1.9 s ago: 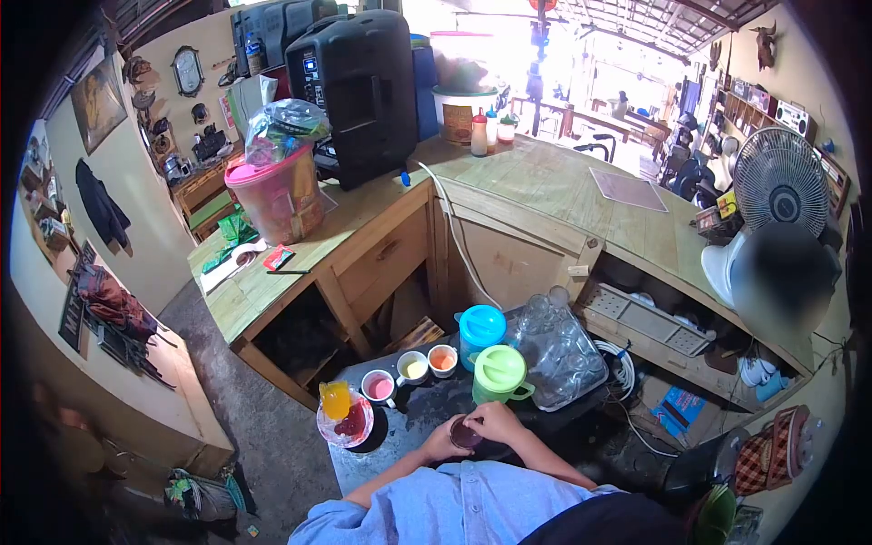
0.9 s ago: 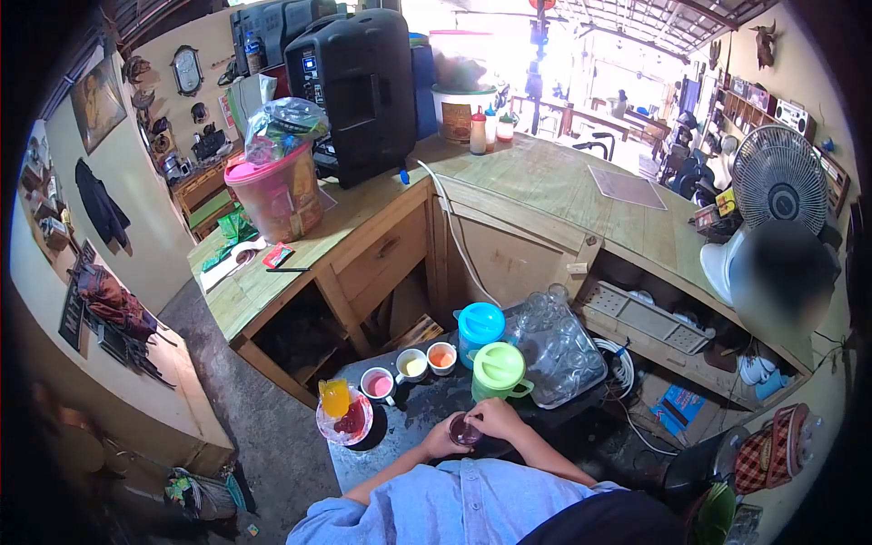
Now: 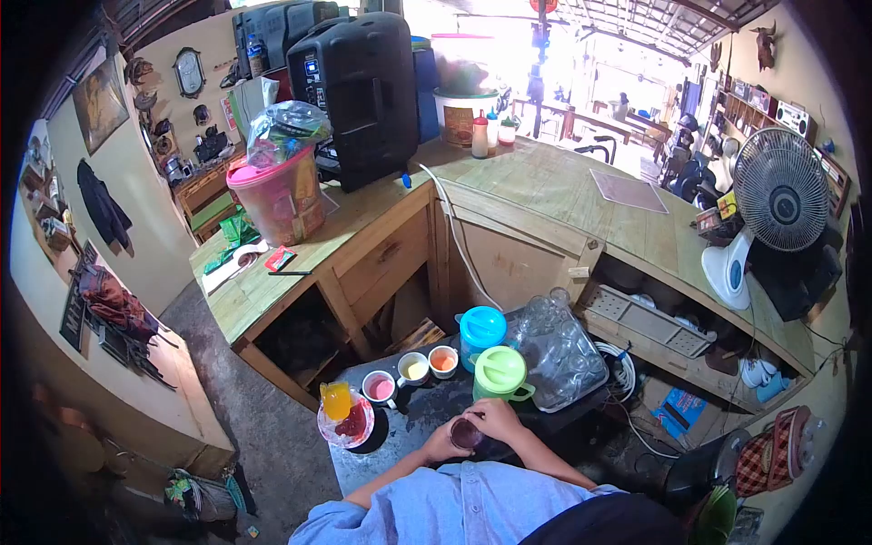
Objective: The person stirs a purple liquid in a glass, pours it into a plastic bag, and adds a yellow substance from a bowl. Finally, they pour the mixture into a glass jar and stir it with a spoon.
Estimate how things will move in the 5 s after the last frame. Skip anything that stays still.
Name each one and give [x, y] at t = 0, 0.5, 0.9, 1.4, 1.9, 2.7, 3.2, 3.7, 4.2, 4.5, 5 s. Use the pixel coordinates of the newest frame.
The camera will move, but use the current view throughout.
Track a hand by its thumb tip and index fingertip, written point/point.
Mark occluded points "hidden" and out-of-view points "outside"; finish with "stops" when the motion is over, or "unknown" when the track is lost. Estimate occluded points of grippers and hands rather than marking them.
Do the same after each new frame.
glass of purple liquid: [466, 435] [465, 434] [465, 434] [466, 433] [466, 433] [467, 433] [468, 431] [480, 423] [499, 431] stops
small metal spoon: [465, 418] [465, 418] [467, 426] [467, 425] [466, 426] [466, 424] [468, 425] [473, 422] [477, 422] stops
right hand: [465, 417]/[464, 414] [465, 418]/[466, 415] [468, 422]/[470, 419] [469, 422]/[471, 418] [469, 420]/[470, 417] [468, 423]/[469, 420] [467, 424]/[470, 422] [474, 420]/[476, 418] [481, 423]/[483, 422] stops

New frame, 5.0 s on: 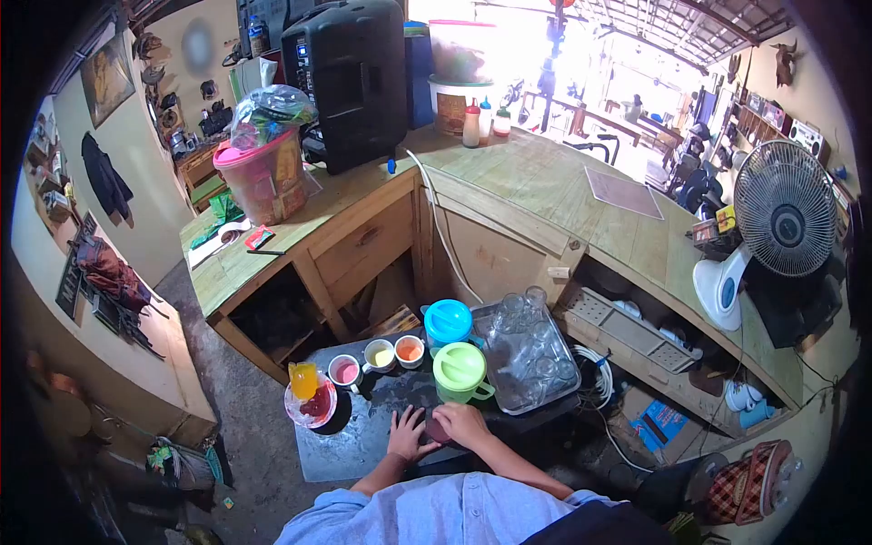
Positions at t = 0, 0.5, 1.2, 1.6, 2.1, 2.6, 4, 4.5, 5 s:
right hand: [436, 416]/[437, 414] [435, 414]/[436, 412] [438, 419]/[440, 418] [440, 417]/[442, 415] [444, 417]/[445, 416] [449, 415]/[450, 414] stops

